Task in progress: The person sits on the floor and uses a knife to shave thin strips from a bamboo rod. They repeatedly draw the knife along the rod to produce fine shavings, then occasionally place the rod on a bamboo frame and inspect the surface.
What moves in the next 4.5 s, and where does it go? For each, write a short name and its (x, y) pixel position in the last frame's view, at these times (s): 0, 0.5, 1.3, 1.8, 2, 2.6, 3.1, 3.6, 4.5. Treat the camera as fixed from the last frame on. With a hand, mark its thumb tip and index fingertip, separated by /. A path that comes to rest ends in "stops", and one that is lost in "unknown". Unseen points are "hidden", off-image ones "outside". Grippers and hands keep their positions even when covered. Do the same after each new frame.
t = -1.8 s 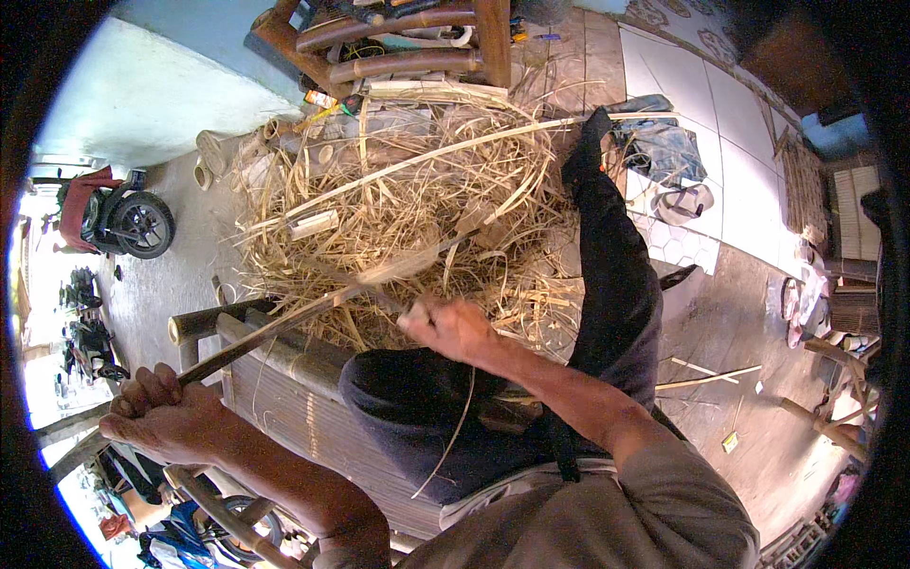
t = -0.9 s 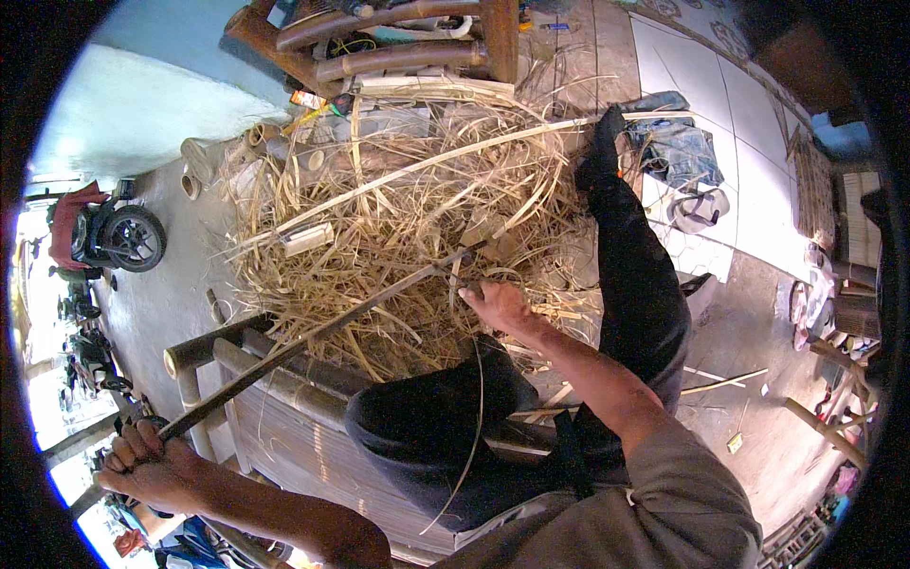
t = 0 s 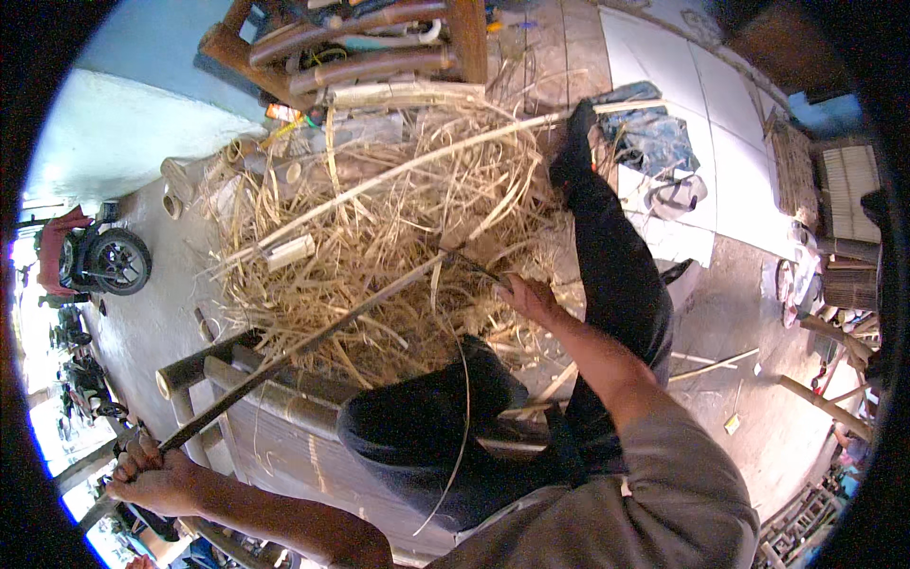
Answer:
long bamboo strip: (277, 363) (201, 454) outside (253, 521) (246, 503) (246, 423) (268, 366) (240, 389) outside
long knife with wooden handle: (481, 269) (491, 323) (291, 459) (353, 378) (350, 359) (404, 301) (446, 291) (481, 284) (432, 383)
left hand: (111, 468)/(128, 470) (130, 533)/(133, 489) unknown
right hand: (500, 288)/(515, 286) (485, 342)/(502, 329) (383, 494)/(402, 453) (396, 435)/(413, 407) (402, 418)/(426, 395) (419, 340)/(440, 329) (457, 301)/(472, 291) (488, 296)/(503, 297) (439, 424)/(452, 392)

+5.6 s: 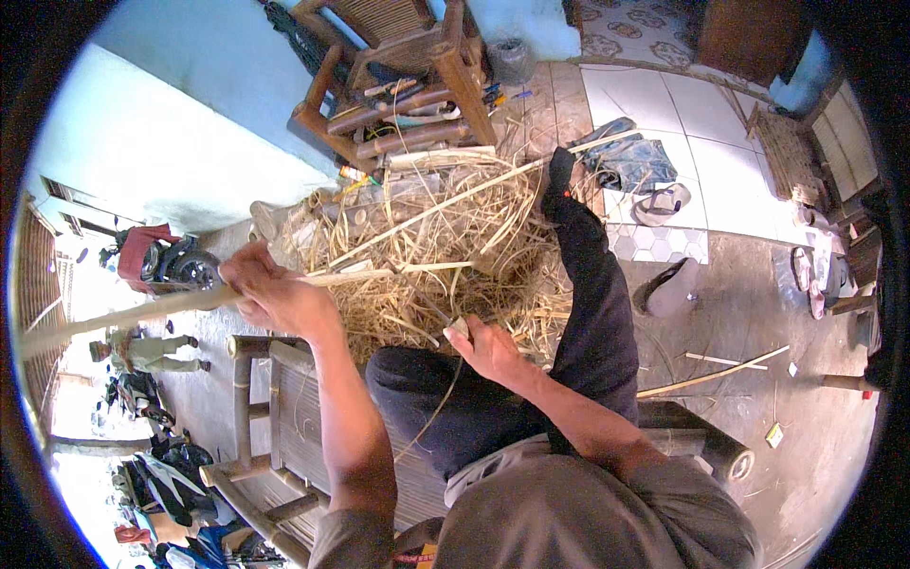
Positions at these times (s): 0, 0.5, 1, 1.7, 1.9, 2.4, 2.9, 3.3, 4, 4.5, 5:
long bamboo strip: (263, 289) (320, 283) (302, 285) (303, 299) (324, 281) (344, 274) (345, 271) (338, 242) (342, 251) (334, 258) (353, 247)
long knife with wooden handle: (434, 306) (411, 282) (409, 273) (426, 288) (415, 272) (432, 283) (481, 287) (401, 257) (396, 282) (449, 282) (415, 282)
left hand: (225, 262)/(253, 251) (247, 255)/(257, 252) (240, 268)/(236, 259) (197, 312)/(216, 285) (283, 265)/(284, 254) (269, 277)/(280, 262) (256, 276)/(276, 252) (269, 243)/(307, 246) (269, 257)/(305, 264) (262, 263)/(301, 271) (302, 242)/(332, 250)
right hand: (443, 334)/(461, 320) (414, 310)/(427, 307) (419, 317)/(429, 306) (433, 309)/(447, 296) (428, 308)/(444, 307) (439, 304)/(456, 301) (477, 301)/(486, 306) (414, 279)/(435, 279) (423, 297)/(441, 298) (461, 299)/(477, 298) (430, 294)/(444, 289)

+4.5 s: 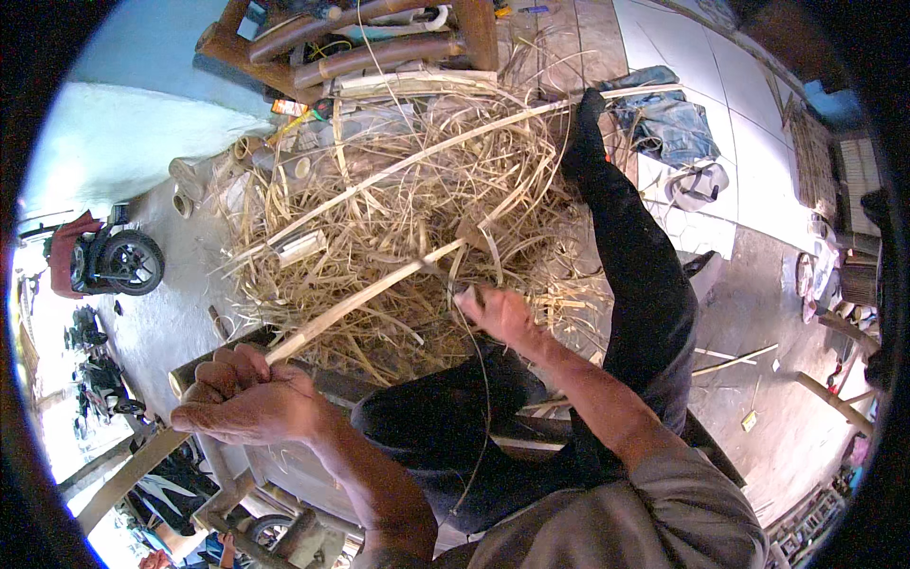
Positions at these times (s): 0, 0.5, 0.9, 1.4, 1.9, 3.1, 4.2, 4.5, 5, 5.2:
long bamboo strip: (277, 354) (308, 326) (319, 314) (306, 316) (321, 336) (333, 327) (326, 328) (325, 327) (331, 321) (315, 323)
long knife with wooden handle: (441, 276) (403, 305) (399, 290) (480, 262) (410, 290) (459, 259) (468, 241) (476, 246) (462, 264) (492, 248)
left hand: (168, 431)/(231, 399) (212, 352)/(270, 342) (211, 350)/(264, 325) (194, 359)/(256, 343) (244, 382)/(297, 360) (222, 388)/(233, 361) (217, 393)/(237, 358) (226, 393)/(240, 362) (218, 388)/(245, 356) (216, 391)/(254, 363)
right hand: (460, 303)/(479, 298) (430, 328)/(447, 311) (441, 309)/(463, 303) (484, 274)/(500, 278) (430, 322)/(449, 308) (458, 285)/(470, 278) (479, 265)/(476, 266) (479, 263)/(487, 255) (492, 279)/(509, 280) (506, 273)/(526, 277)

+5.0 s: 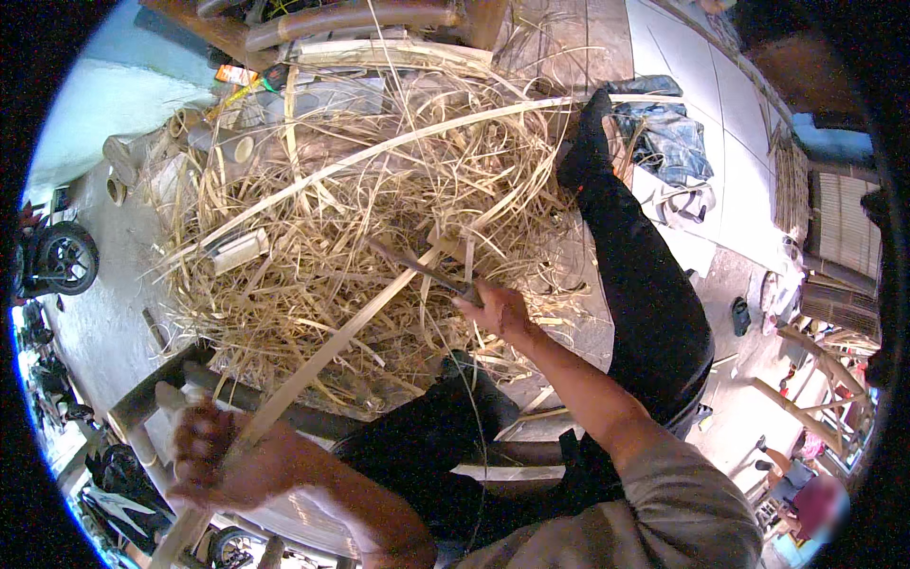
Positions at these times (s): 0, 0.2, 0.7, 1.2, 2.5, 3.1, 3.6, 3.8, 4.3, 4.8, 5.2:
long bamboo strip: (291, 388) (271, 394) (250, 535) (386, 502) outside outside outside outside outside outside outside
long knife with wooden handle: (429, 273) (463, 256) (478, 294) (560, 360) outside (390, 535) (431, 432) (515, 326) outside (387, 491) (455, 341)
right hand: (464, 293)/(481, 292) (479, 286)/(500, 289) (488, 327)/(506, 316) (573, 425)/(530, 421) outside/(459, 553) (452, 554)/(469, 519) (462, 453)/(482, 421) (525, 349)/(539, 345) outside/(453, 565) (458, 516)/(474, 475) (507, 387)/(523, 363)

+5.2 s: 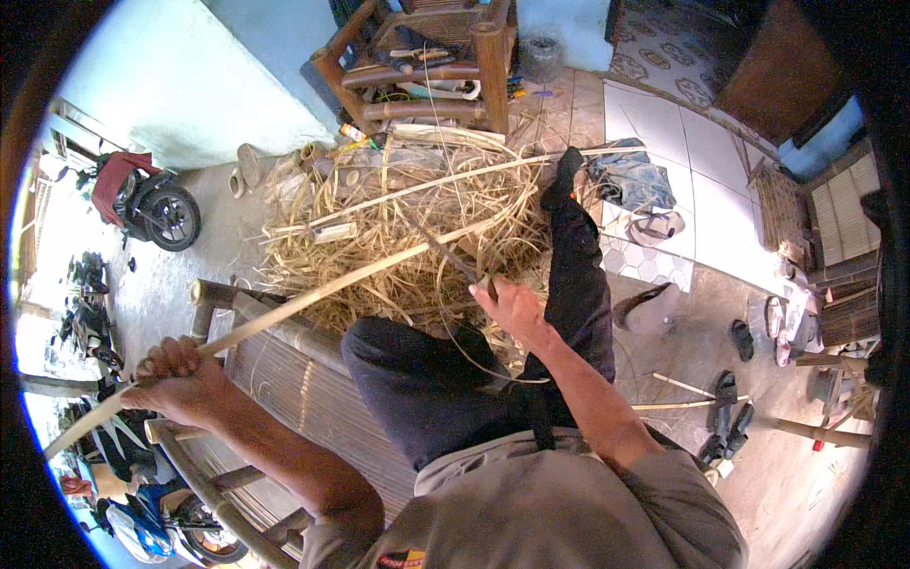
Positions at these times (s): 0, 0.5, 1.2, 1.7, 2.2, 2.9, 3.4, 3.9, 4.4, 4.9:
long bamboo strip: (263, 321) (306, 284) (538, 295) (294, 136) (199, 281) (251, 265) (266, 258) (293, 252) (270, 240) (267, 250)
long knife with wooden handle: (452, 257) (520, 240) (663, 227) (533, 307) (486, 278) (489, 271) (513, 283) (592, 251) (522, 289) (306, 263)
small wooden block: (476, 249) (476, 249) (476, 249) (476, 249) (476, 249) (465, 248) (458, 256) stops
left hand: (117, 412)/(151, 379) (215, 312)/(235, 307) (518, 308)/(497, 291) (320, 137)/(308, 140) (73, 346)/(97, 322) (143, 283)/(185, 258) (190, 274)/(240, 248) (187, 263)/(233, 244) (189, 251)/(239, 231) (197, 267)/(248, 252)
right hand: (482, 296)/(497, 292) (533, 278)/(530, 288) (662, 271)/(629, 277) (525, 313)/(534, 320) (485, 289)/(503, 296) (490, 281)/(502, 279) (521, 294)/(520, 307) (592, 292)/(595, 298) (512, 302)/(526, 290) (348, 307)/(365, 294)

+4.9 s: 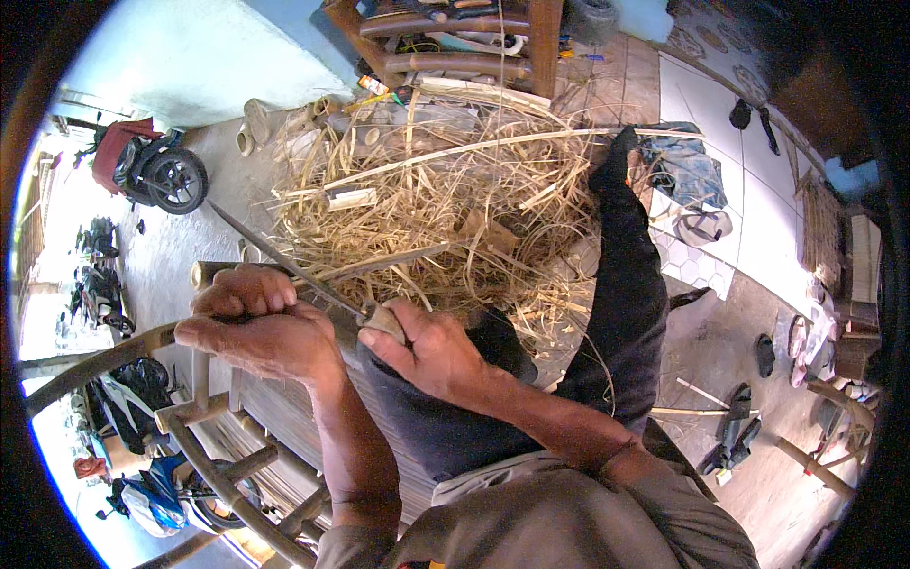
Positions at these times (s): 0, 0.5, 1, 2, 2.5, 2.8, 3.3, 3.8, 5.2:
long bamboo strip: (256, 296) (239, 316) (254, 306) (284, 271) (300, 262) (307, 258) (248, 273) (256, 325) (314, 276)
long knife with wooden handle: (313, 282) (375, 298) (289, 314) (434, 255) (464, 255) (497, 255) (507, 263) (297, 310) (462, 266)
left hand: (168, 338)/(232, 300) (135, 371)/(197, 336) (124, 353)/(178, 337) (158, 292)/(204, 293) (158, 279)/(196, 287) (158, 277)/(196, 281) (143, 307)/(173, 269) (168, 364)/(220, 346) (135, 307)/(171, 326)
right hand: (368, 341)/(388, 314) (371, 336)/(391, 315) (367, 331)/(388, 308) (436, 277)/(455, 276) (458, 268)/(476, 269) (495, 270)/(506, 266) (506, 282)/(523, 279) (377, 354)/(396, 329) (453, 274)/(470, 276)

